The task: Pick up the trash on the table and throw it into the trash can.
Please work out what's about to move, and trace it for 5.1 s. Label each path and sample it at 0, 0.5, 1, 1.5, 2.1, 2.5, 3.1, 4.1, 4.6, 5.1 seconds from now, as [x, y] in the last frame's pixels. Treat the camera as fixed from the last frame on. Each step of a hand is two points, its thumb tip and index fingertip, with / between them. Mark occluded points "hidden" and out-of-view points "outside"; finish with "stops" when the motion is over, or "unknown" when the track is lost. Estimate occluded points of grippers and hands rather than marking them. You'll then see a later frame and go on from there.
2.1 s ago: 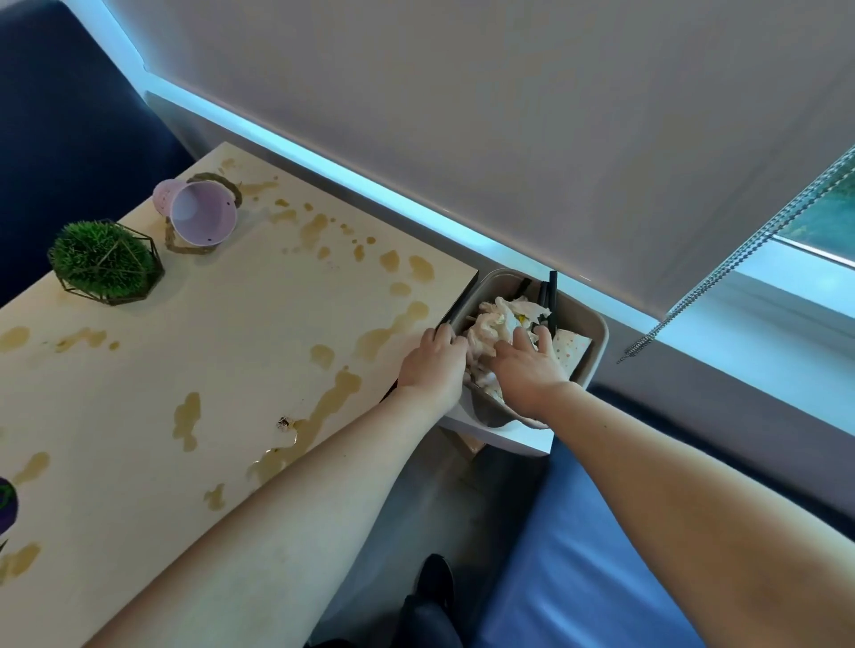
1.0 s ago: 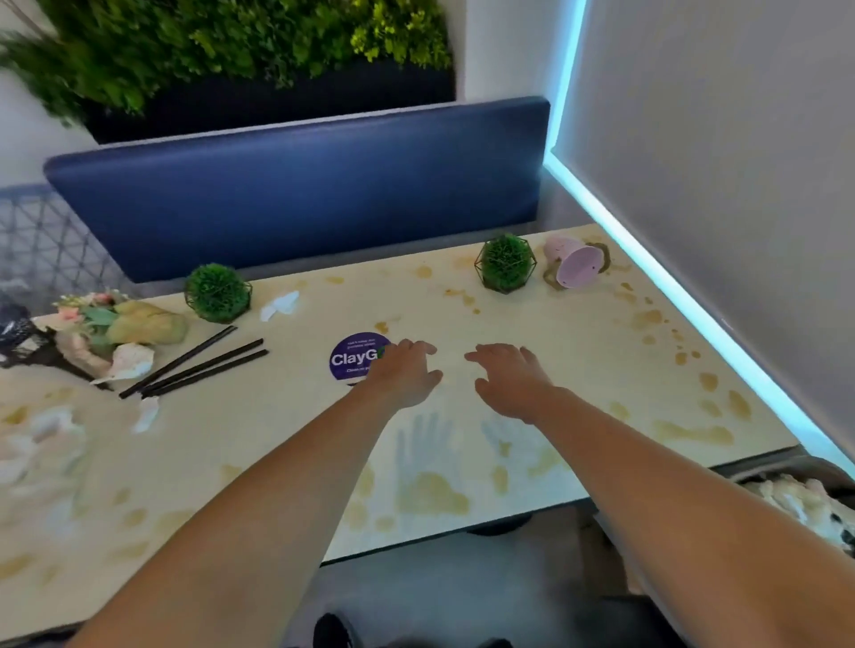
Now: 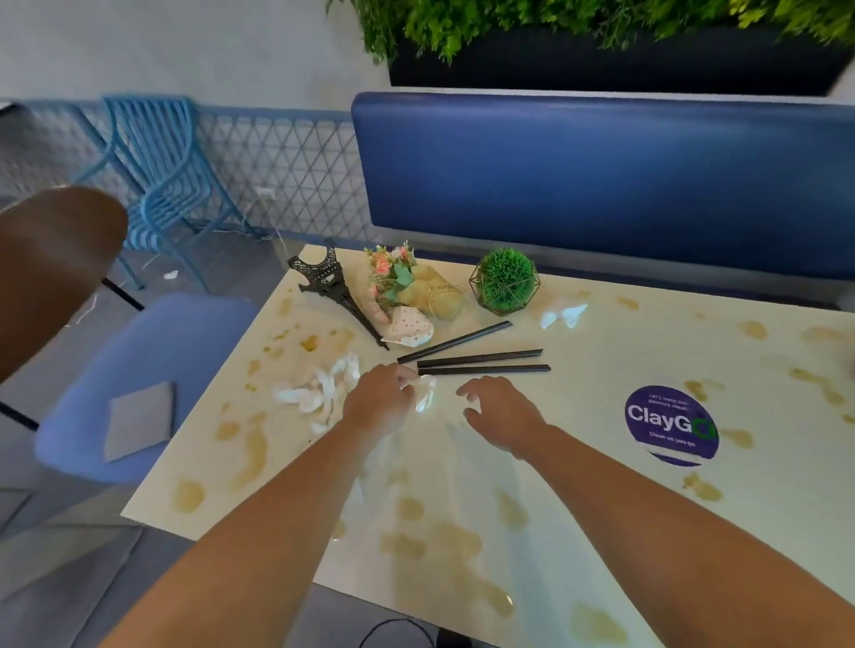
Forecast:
crushed polka-dot paper cup: [409, 326] [409, 326] [409, 326] [411, 333] [476, 339] [531, 342] [748, 439] outside outside outside
small white tissue scrap: [423, 393] [423, 393] [471, 366] hidden hidden hidden hidden hidden hidden hidden
twisted white tissue scrap: [564, 317] [564, 317] [564, 317] [564, 317] [560, 350] [629, 348] [814, 534] outside outside outside
left hand: [407, 387]/[417, 378] [387, 352]/[389, 367] [399, 337]/[398, 350] [387, 332]/[387, 344] [453, 318]/[453, 331] [538, 332]/[509, 329] [749, 456]/[727, 424] outside outside outside
right hand: [468, 405]/[457, 391] [435, 405]/[413, 394] [461, 367]/[462, 356] [536, 312]/[540, 329] [565, 340]/[572, 335] [620, 343]/[613, 349] [824, 495]/[814, 488] outside outside outside

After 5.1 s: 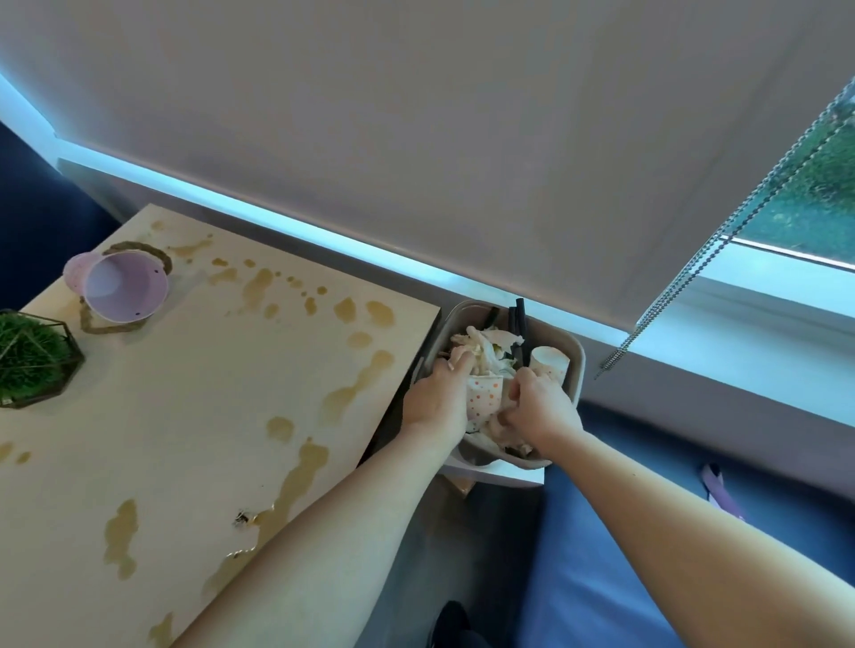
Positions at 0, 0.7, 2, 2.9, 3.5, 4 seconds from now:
left hand: [463, 404]/[467, 356] [445, 395]/[454, 361] outside unknown
right hand: [512, 408]/[513, 394] [533, 387]/[515, 391] outside outside unknown

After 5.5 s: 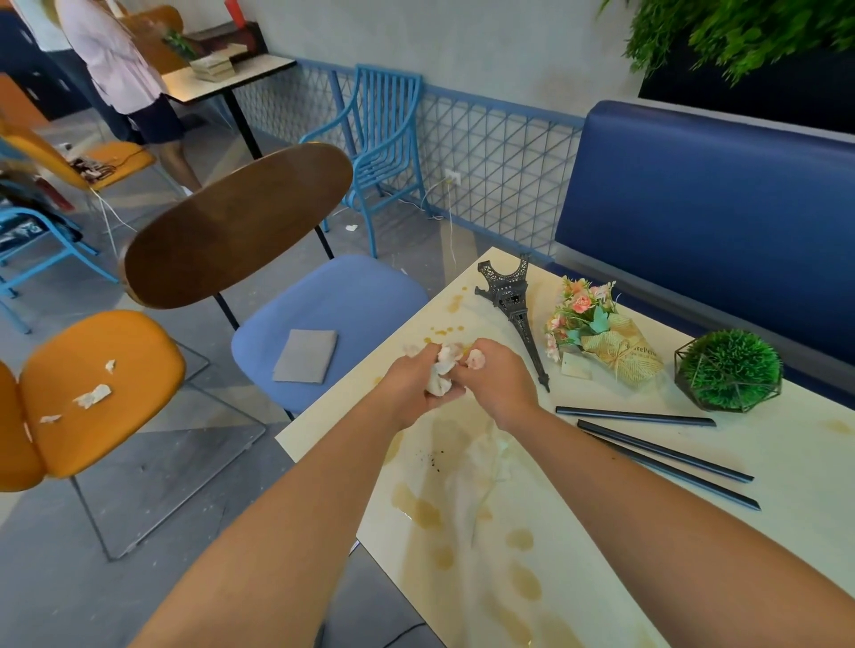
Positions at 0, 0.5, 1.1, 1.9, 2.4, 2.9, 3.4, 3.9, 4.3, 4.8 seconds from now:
crumpled white tissue wad: [445, 370] [474, 395] [749, 560] hidden hidden hidden hidden hidden hidden hidden
left hand: [441, 350]/[455, 359] [466, 390]/[480, 368] [751, 531]/[760, 553] unknown
right hand: [445, 364]/[470, 373] [472, 407]/[481, 403] [793, 558]/[790, 579] unknown

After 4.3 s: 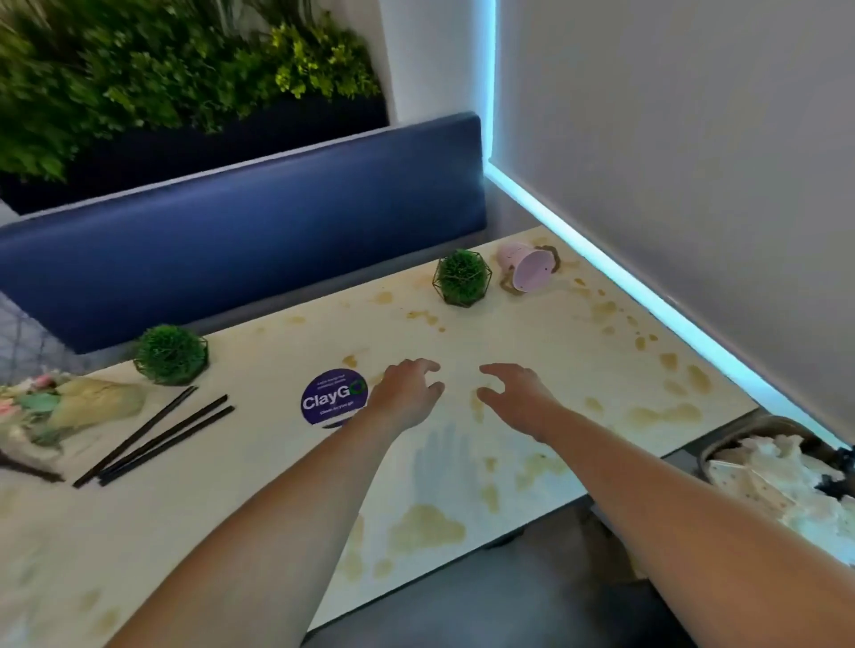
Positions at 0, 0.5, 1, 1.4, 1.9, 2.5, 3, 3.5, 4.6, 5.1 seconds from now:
thin translucent wet napkin: outside outside outside outside outside outside [48, 471] hidden hidden hidden
single black straw: [135, 437] [135, 437] [135, 437] [135, 437] [135, 437] [135, 437] [135, 437] [139, 434] [157, 418] [244, 371]
pair of black straws: [166, 440] [166, 440] [166, 440] [166, 440] [166, 440] [166, 440] [166, 440] [158, 444] [218, 416] [290, 375]
left hand: [440, 378]/[437, 364] [247, 436]/[248, 422] [89, 525]/[90, 509] [6, 645]/outside outside outside [45, 470]/[55, 465] [46, 447]/[75, 457] [115, 454]/[113, 454] [223, 392]/[224, 399]
right hand: [480, 383]/[481, 361] [290, 431]/[291, 412] [163, 475]/[151, 477] [101, 523]/[84, 536] [24, 561]/[1, 557] outside [112, 455]/[103, 462] [159, 450]/[160, 444] [208, 427]/[221, 418] [287, 388]/[288, 385]

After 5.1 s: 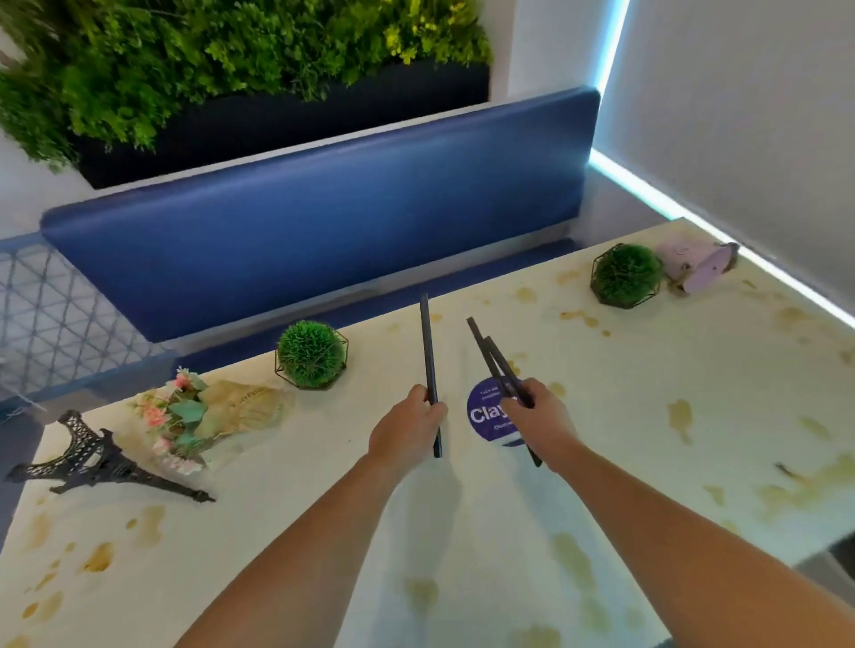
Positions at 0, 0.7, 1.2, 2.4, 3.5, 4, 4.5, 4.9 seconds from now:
single black straw: [430, 374] [828, 401] outside hidden outside outside stops
pair of black straws: [506, 385] outside outside outside outside outside stops
left hand: [436, 401]/[432, 409] outside/[821, 452] outside outside outside outside outside outside
right hand: [507, 400]/[506, 397] outside outside outside outside outside outside outside

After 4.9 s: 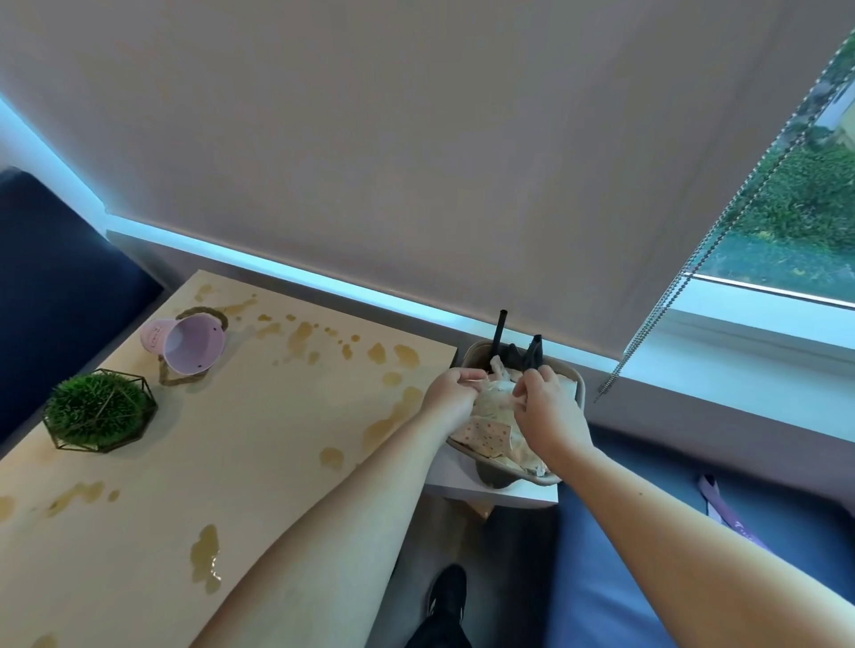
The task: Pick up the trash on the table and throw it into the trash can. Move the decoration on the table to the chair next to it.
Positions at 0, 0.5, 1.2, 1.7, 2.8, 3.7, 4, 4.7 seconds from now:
lilac bucket with rope handles: [187, 342] [187, 342] [187, 342] [187, 342] [186, 346] outside outside outside
left hand: [475, 384]/[487, 374] [462, 397]/[475, 389] [353, 397]/[368, 389] [196, 396]/[210, 379] [189, 365]/[179, 378] outside outside outside
right hand: [527, 394]/[519, 385] [528, 441]/[500, 406] [435, 400]/[427, 386] [271, 362]/[259, 351] [204, 321]/[197, 319] outside/[10, 516] outside outside

